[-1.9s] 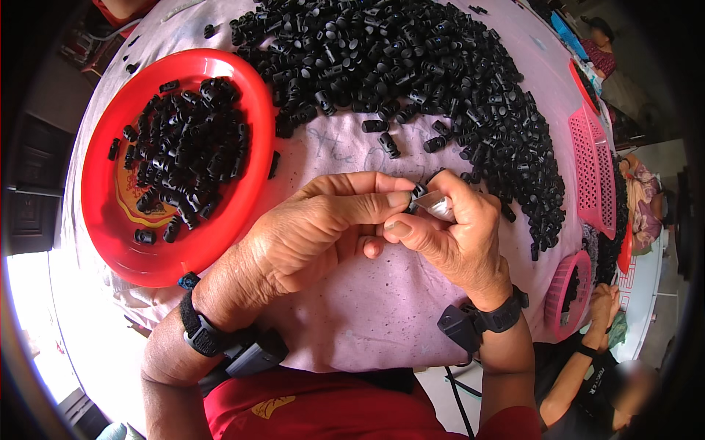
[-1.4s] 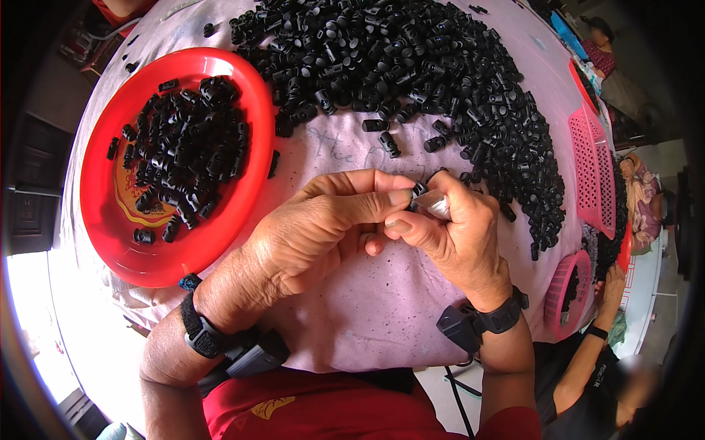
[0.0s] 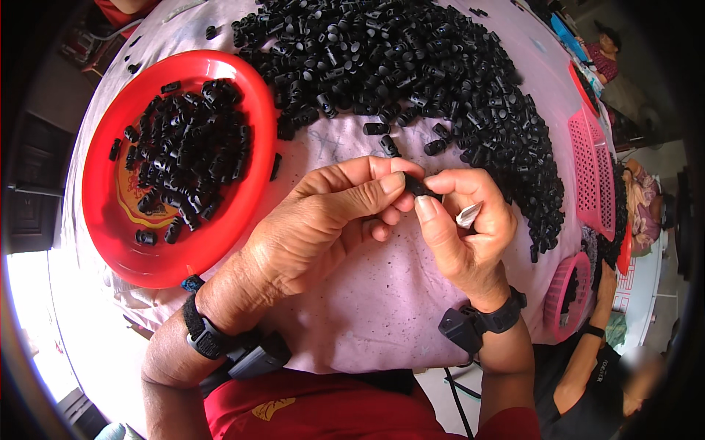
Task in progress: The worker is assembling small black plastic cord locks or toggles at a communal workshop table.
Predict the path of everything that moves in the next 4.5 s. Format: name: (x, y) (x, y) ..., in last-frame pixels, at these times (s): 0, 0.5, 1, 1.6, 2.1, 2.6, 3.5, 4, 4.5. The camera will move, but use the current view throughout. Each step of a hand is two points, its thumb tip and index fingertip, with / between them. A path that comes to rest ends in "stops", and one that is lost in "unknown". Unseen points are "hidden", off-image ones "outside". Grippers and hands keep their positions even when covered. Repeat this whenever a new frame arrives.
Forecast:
black plastic cord lock: (420, 188) (410, 197) (412, 200) (411, 201) (409, 200) (409, 200) (405, 194) (407, 201) (409, 184)
small blade with white wrapped handle: (468, 216) (448, 212) (435, 206) (433, 206) (430, 208) (429, 208) (455, 205) (466, 209) (461, 216)
left hand: (391, 176)/(411, 172) (400, 185)/(420, 184) (405, 192)/(423, 183) (404, 194)/(420, 183) (397, 192)/(414, 181) (396, 191)/(416, 182) (394, 179)/(411, 173) (395, 180)/(405, 189) (395, 179)/(410, 173)
right hand: (418, 206)/(432, 186) (397, 222)/(431, 209) (384, 232)/(422, 200) (386, 227)/(417, 197) (385, 224)/(408, 193) (386, 224)/(405, 187) (407, 216)/(433, 206) (423, 199)/(418, 182) (410, 204)/(430, 199)

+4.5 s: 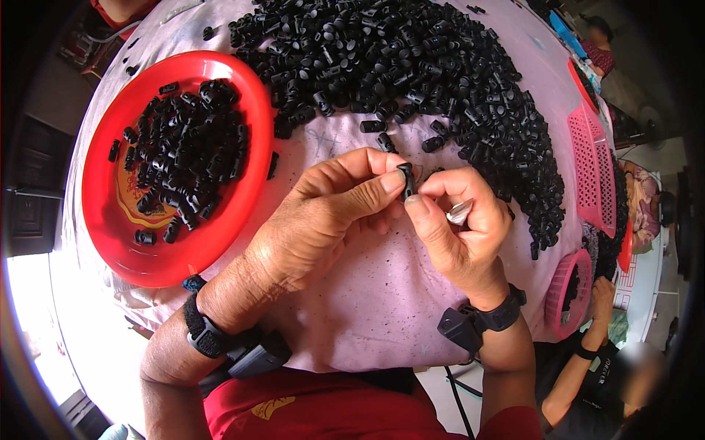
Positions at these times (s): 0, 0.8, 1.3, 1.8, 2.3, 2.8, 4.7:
small blade with white wrapped handle: (459, 212) (438, 199) (425, 207) (425, 205) (427, 205) (449, 216) hidden
left hand: (393, 176)/(408, 171) (405, 181)/(419, 184) (402, 188)/(413, 187) (399, 189)/(412, 186) (394, 186)/(413, 185) (397, 182)/(413, 187) (470, 412)/(472, 403)
right hand: (407, 201)/(427, 196) (387, 223)/(428, 203) (380, 224)/(415, 202) (380, 222)/(418, 201) (381, 226)/(421, 206) (407, 205)/(421, 169) outside

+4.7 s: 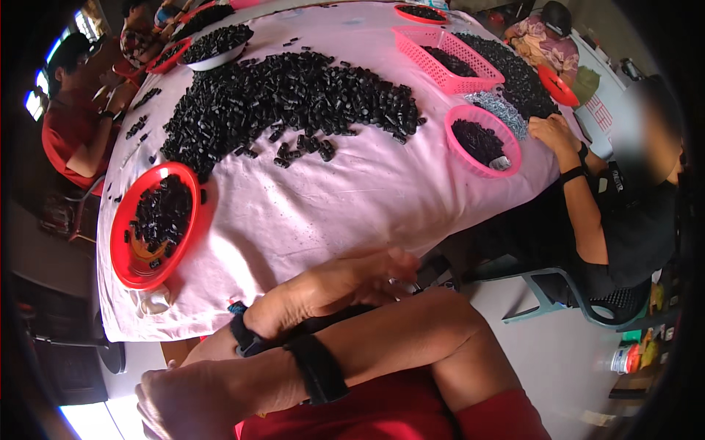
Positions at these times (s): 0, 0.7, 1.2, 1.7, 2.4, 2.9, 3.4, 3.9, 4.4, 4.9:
small blade with white wrapped handle: hidden hidden (240, 163) (275, 161) (301, 161) (295, 163) (298, 157) (293, 161) (299, 160) (299, 160)
left hand: (396, 267)/(418, 270) (395, 307)/(412, 302) (247, 209)/(268, 213) (349, 161)/(329, 134) (291, 155)/(275, 141) (280, 159)/(273, 144) (301, 174)/(279, 147) (365, 353)/(387, 331) (371, 355)/(398, 313) (353, 310)/(370, 279)
right hand: (158, 400)/(151, 381) (150, 367)/(148, 356) (237, 182)/(248, 176) (311, 139)/(305, 133) (293, 163)/(288, 149) (298, 146)/(296, 136) (298, 143)/(296, 135) (295, 146)/(295, 135) (301, 143)/(302, 132) (312, 149)/(313, 143)

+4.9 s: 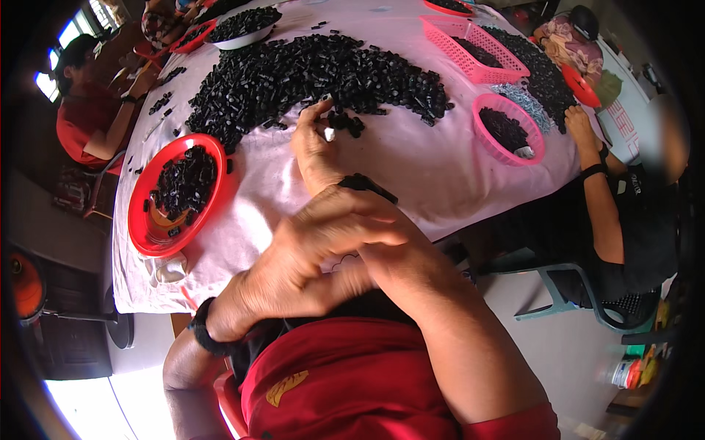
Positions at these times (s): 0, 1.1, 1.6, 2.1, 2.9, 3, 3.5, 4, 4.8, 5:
small blade with white wrapped handle: (328, 133) (474, 205) hidden hidden hidden hidden hidden hidden hidden hidden
left hand: (381, 278)/(402, 245) (144, 278)/(152, 278) (186, 309)/(194, 312) (208, 324)/(222, 331) (219, 330)/(234, 336) (219, 331)/(234, 336) (224, 327)/(240, 332) (229, 317)/(245, 321) (220, 250)/(237, 252) (209, 253)/(227, 255)
right hand: (342, 123)/(343, 118) (453, 201)/(449, 190) (454, 277)/(456, 283) (430, 307)/(439, 277) (444, 295)/(467, 278) (445, 294)/(468, 278) (448, 295)/(469, 277) (436, 298)/(437, 305) (424, 272)/(425, 282) (422, 257)/(426, 269)

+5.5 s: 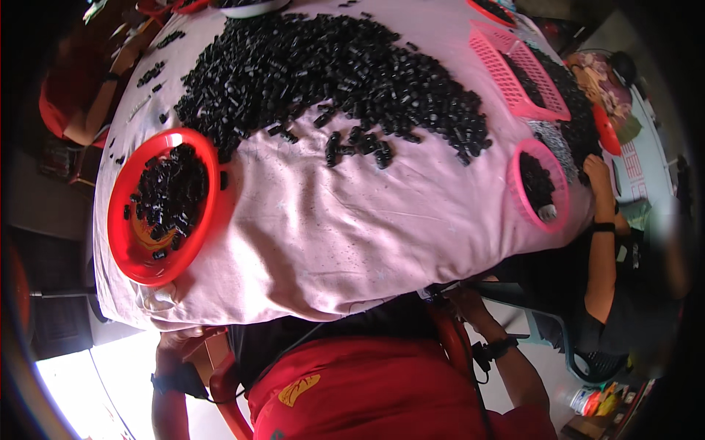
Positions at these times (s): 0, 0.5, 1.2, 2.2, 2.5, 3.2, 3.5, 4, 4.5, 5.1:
black plastic cord lock: hidden hidden hidden (357, 204) (326, 215) (313, 243) (316, 258) (340, 266) (326, 268) (332, 275)
small blade with white wrapped handle: hidden (497, 275) (426, 177) (411, 219) (402, 243) (397, 249) (382, 249) (393, 270) (389, 268) (373, 276)
left hand: (185, 316)/(206, 301) (196, 330)/(212, 328) (152, 336)/(181, 336) (345, 216)/(354, 203) (297, 196)/(307, 195) (288, 231)/(333, 220) (294, 244)/(337, 229) (305, 250)/(323, 253) (307, 270)/(345, 265) (309, 272)/(348, 253)
right hand: (446, 293)/(441, 299) (479, 272)/(479, 285) (412, 183)/(424, 169) (359, 218)/(369, 199) (340, 246)/(354, 207) (382, 258)/(377, 250) (361, 264)/(362, 251) (349, 278)/(347, 245) (379, 271)/(367, 251) (329, 299)/(364, 272)

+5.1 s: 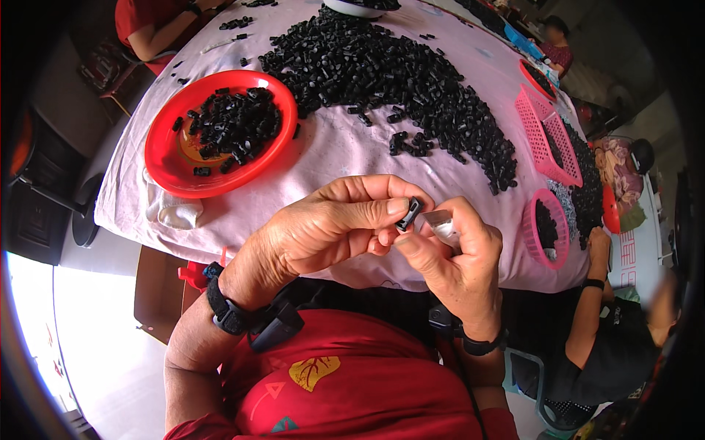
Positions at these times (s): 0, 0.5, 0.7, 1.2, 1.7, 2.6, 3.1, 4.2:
small blade with white wrapped handle: (441, 224) (437, 231) (436, 230) (433, 230) (434, 228) (451, 238) (449, 239) (435, 227)
right hand: (401, 235)/(428, 225) (384, 244)/(428, 228) (384, 244)/(428, 227) (382, 244)/(425, 227) (382, 244)/(426, 229) (418, 231)/(424, 201) (405, 229)/(426, 219) (386, 241)/(426, 223)

